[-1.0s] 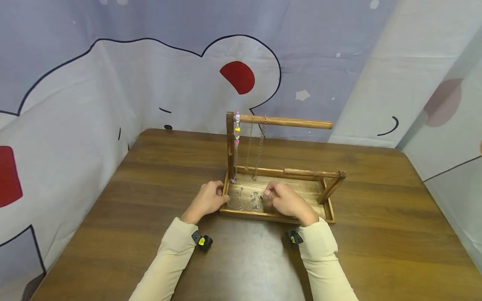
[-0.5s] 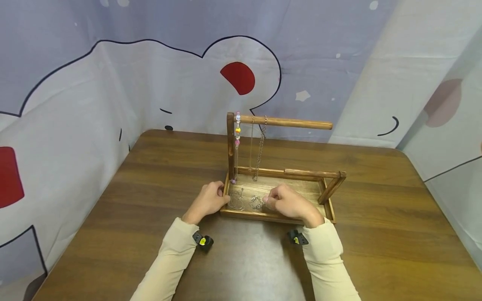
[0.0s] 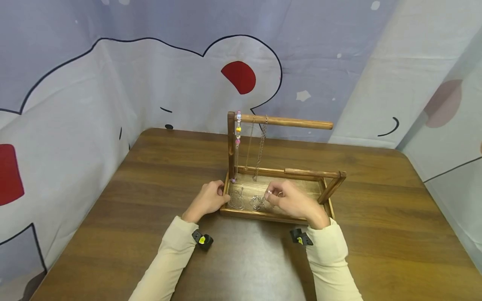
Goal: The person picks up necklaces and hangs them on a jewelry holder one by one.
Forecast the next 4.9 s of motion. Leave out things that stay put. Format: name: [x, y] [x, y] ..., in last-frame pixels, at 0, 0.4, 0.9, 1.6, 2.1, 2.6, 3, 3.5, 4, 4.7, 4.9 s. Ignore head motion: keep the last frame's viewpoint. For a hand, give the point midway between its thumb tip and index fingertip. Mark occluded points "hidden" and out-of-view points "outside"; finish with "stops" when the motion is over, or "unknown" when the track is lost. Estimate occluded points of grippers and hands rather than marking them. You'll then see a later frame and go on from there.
silver chain necklace with white beads: [260, 201] [262, 200] [265, 195] [270, 178] [272, 166] [288, 160] [303, 158] [324, 152] [326, 146] [306, 145] [293, 145]
right hand: [264, 199] [265, 189] [266, 178] [270, 155] [275, 144] [290, 139] [307, 137] [332, 128] [334, 118] [309, 119] [299, 120]

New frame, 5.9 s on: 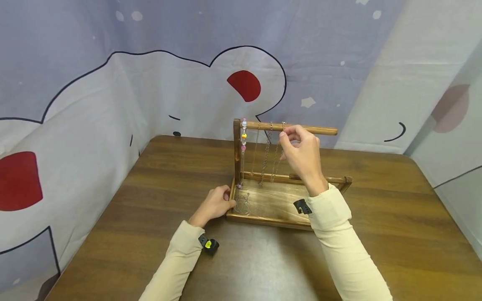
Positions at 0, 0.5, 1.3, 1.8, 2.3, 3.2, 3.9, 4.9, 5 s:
thin silver chain necklace: [245, 205] [245, 205] [245, 205] [245, 205] [245, 204] [250, 206] [256, 204] [262, 202] [262, 202]
right hand: [277, 135] [276, 141] [257, 177] [245, 207] [251, 210] [268, 212] [272, 206] [278, 209] [277, 209]

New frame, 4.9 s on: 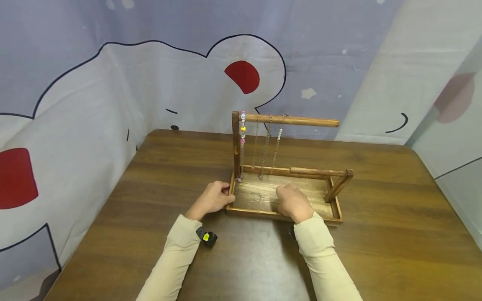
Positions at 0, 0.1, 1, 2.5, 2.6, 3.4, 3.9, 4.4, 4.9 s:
thin silver chain necklace: [262, 196] [262, 196] [260, 196] [257, 194] [257, 195] [262, 180] [274, 169] [294, 160] [319, 157]
right hand: [278, 203] [277, 203] [276, 203] [257, 181] [258, 181] [266, 159] [280, 141] [297, 134] [323, 130]

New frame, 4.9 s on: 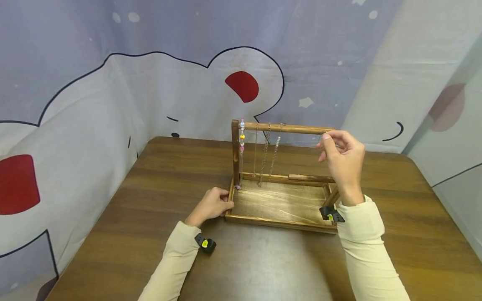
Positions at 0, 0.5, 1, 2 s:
thin silver chain necklace: [316, 163] [332, 160] [319, 156] [292, 156]
right hand: [319, 138] [336, 133] [324, 128] [291, 132]

